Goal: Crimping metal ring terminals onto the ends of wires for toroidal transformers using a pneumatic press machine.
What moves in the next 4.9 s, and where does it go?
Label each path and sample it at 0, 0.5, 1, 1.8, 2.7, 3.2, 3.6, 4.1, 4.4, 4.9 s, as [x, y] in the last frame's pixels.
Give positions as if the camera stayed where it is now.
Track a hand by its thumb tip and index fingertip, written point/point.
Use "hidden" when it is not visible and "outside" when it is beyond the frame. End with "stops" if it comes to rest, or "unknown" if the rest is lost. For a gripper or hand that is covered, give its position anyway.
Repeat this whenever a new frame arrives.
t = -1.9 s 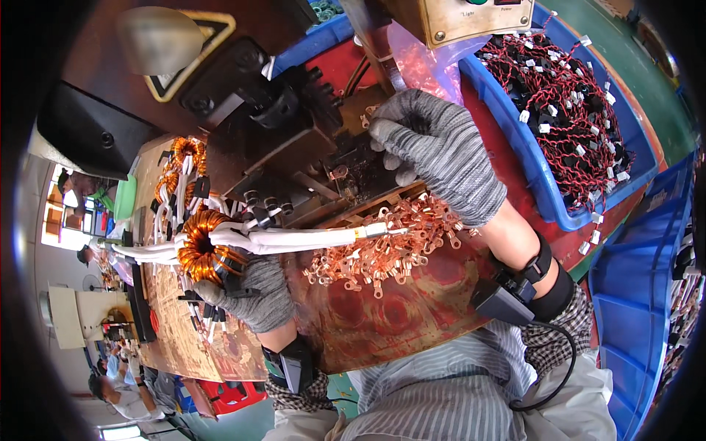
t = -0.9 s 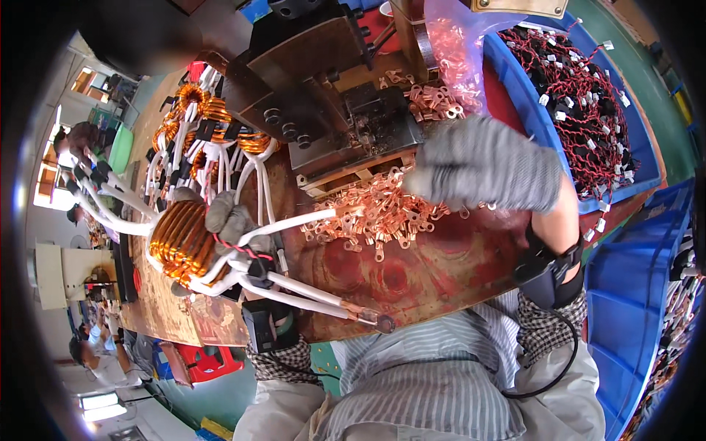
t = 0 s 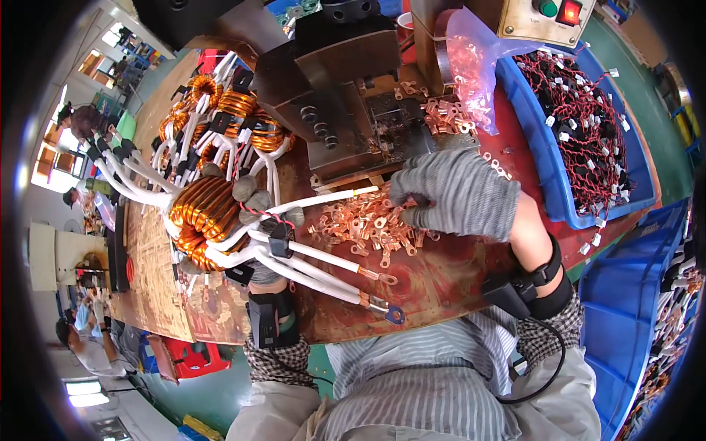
copper toroidal coil with white leads: [205, 220] [208, 220] [206, 223] [209, 220] [226, 184] [214, 188] [214, 188] [212, 189] [218, 189] [183, 252]
copper ring terminal: hidden hidden [370, 195] [368, 196] [376, 142] [374, 133] [376, 133] [369, 134] [376, 132] hidden
left hand: [231, 211]/[234, 202] [224, 220]/[235, 204] [216, 230]/[235, 206] [209, 235]/[241, 196] [193, 225]/[229, 157] [187, 229]/[225, 151] [185, 226]/[225, 151] [184, 229]/[217, 153] [183, 233]/[232, 147] [203, 307]/[226, 228]
right hand: [411, 216]/[404, 197] [415, 209]/[420, 191] [402, 227]/[393, 212] [395, 196]/[378, 185] [394, 130]/[387, 120] [385, 122]/[381, 113] [387, 122]/[384, 115] [417, 96]/[415, 95] [442, 85]/[437, 81] [298, 361]/[242, 333]

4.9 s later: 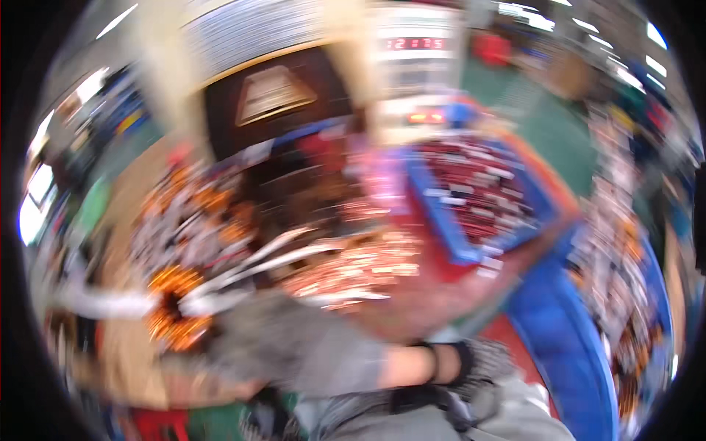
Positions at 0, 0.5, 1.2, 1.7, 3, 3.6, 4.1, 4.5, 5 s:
copper toroidal coil with white leads: [179, 306] [472, 252] [614, 246] hidden hidden [620, 260] stops
copper toroidal coil with white leads: [211, 206] [211, 206] [211, 206] [211, 206] [113, 215] [204, 340] [202, 302] [226, 299] [219, 283]
left hand: [192, 354]/[212, 294] [491, 371]/[453, 249] [437, 387]/[454, 326] [331, 327]/[321, 282] [124, 213]/[103, 196] [230, 375]/[240, 367] [221, 375]/[218, 337] [214, 335]/[232, 296] [229, 295]/[248, 292]
right hand: [276, 368]/[239, 342] [505, 368]/[613, 290] [615, 279]/[633, 253] [578, 205]/[558, 209] [285, 320]/[284, 310] [275, 354]/[257, 317] [277, 343]/[276, 291] [311, 329]/[300, 287] [328, 309]/[336, 327]

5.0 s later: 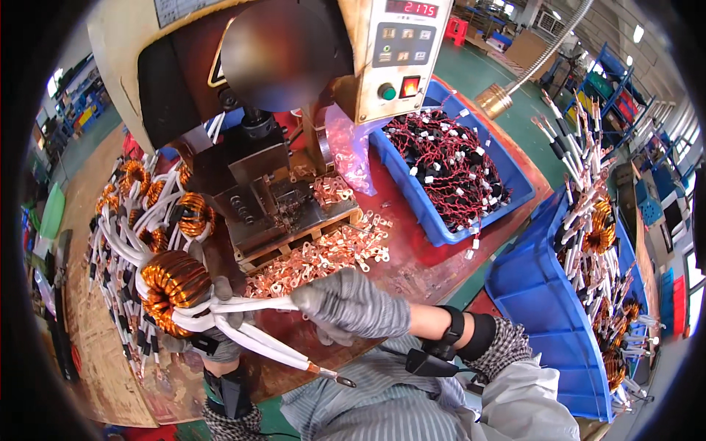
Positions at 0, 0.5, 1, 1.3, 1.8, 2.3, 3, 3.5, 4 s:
copper toroidal coil with white leads: [176, 292] [187, 297] [174, 279] [176, 276] [174, 275] [179, 273] [182, 276] [190, 277] [187, 279]
black sensor with red-black twisted wire: hidden hidden [464, 198] [379, 288] [380, 283] [367, 282] [344, 280] [332, 276] [328, 277]
left hand: [189, 302]/[210, 296] [186, 304]/[201, 298] [188, 330]/[206, 269] [191, 324]/[198, 265] [189, 321]/[198, 258] [190, 318]/[198, 268] [191, 318]/[201, 266] [204, 315]/[210, 266] [201, 304]/[211, 276]
right hand: [303, 309]/[313, 327] [447, 126]/[450, 122] [482, 139]/[468, 140] [404, 249]/[402, 243] [369, 289]/[377, 276] [393, 278]/[395, 268] [368, 287]/[366, 274] [354, 286]/[346, 278] [345, 306]/[345, 282]

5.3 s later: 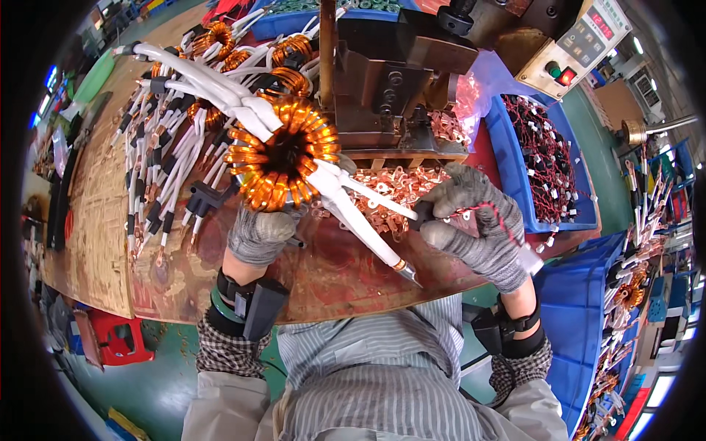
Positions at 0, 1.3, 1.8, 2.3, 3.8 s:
copper toroidal coil with white leads: [282, 153] [176, 157] [229, 139] [222, 140] [236, 139]
black sensor with red-black twisted wire: [424, 214] [242, 149] [290, 162] [284, 163] [297, 161]
left hand: [295, 220]/[292, 189] [187, 180]/[221, 146] [194, 195]/[234, 133] [200, 182]/[237, 145] [209, 191]/[243, 135]
right hand: [426, 236]/[438, 210] [379, 231]/[377, 212] [394, 216]/[390, 197] [388, 206]/[388, 187] [426, 174]/[423, 165]

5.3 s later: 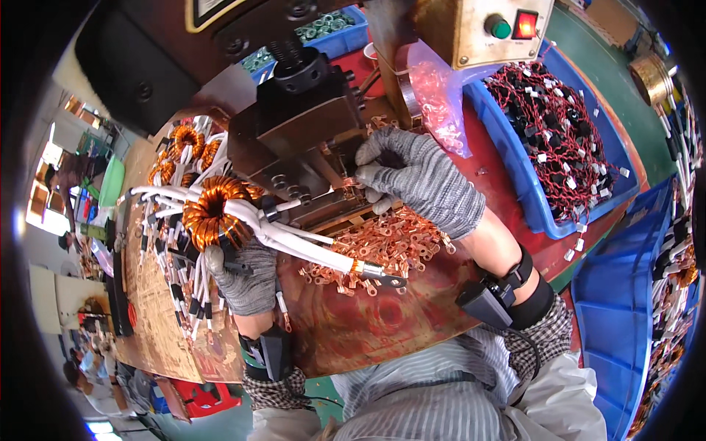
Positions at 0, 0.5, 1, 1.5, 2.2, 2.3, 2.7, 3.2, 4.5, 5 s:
copper toroidal coil with white leads: [221, 214] [217, 215] [218, 216] [214, 223] [207, 264] [210, 257] [183, 306] [170, 292] [197, 273] [221, 259]
black sensor with red-black twisted wire: [268, 207] [264, 206] [264, 207] [263, 214] [255, 277] [246, 273] [243, 323] [213, 316] [243, 276] [281, 248]
copper ring terminal: [351, 182] [344, 176] [345, 176] [348, 179] [368, 318] [340, 323] [353, 334] [292, 369] [341, 293] [371, 239]
copper ring terminal: hidden hidden hidden hidden hidden hidden hidden hidden [331, 243] [351, 200]
left hand: [207, 254]/[223, 203] [207, 255]/[220, 201] [206, 255]/[217, 203] [204, 265]/[219, 208] [188, 285]/[202, 235] [189, 289]/[202, 239] [188, 295]/[193, 245] [183, 308]/[176, 253] [193, 291]/[191, 226] [201, 299]/[202, 224]
right hand: [360, 173]/[360, 166] [356, 168]/[358, 161] [365, 159]/[370, 147] [411, 131]/[408, 133] [329, 263]/[351, 244] [327, 269]/[345, 251] [357, 243]/[369, 243] [359, 275]/[355, 261] [352, 241]/[336, 234] [368, 191]/[361, 183]

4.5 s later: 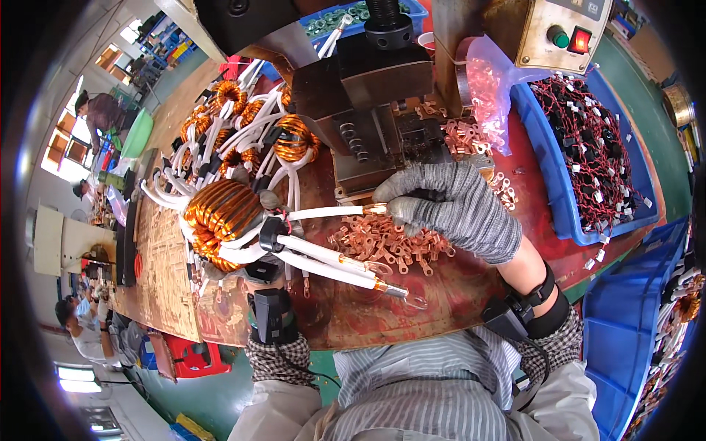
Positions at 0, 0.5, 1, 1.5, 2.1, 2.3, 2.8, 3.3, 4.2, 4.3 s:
copper toroidal coil with white leads: [224, 223] [254, 212] [254, 195] [254, 192] [255, 188] [256, 186] [274, 212] [466, 251] hidden hidden
black sensor with red-black twisted wire: [272, 234] [319, 210] [307, 190] [307, 188] [306, 185] [306, 184] [332, 191] hidden hidden hidden
copper ring terminal: [370, 266] [410, 215] [398, 186] [396, 183] [393, 179] [393, 178] hidden hidden hidden hidden
copper ring terminal: [377, 208] [401, 171] [400, 152] [398, 146] [393, 147] [391, 147] hidden hidden hidden hidden
left hand: [218, 240]/[226, 176] [226, 249]/[239, 174] [228, 238]/[242, 170] unknown
right hand: [399, 209]/[383, 201] [419, 165]/[412, 157] [411, 144]/[407, 136] [412, 141]/[410, 133] [441, 123]/[441, 114] [444, 114]/[443, 106] [380, 327]/[344, 302] [463, 326]/[535, 279] unknown

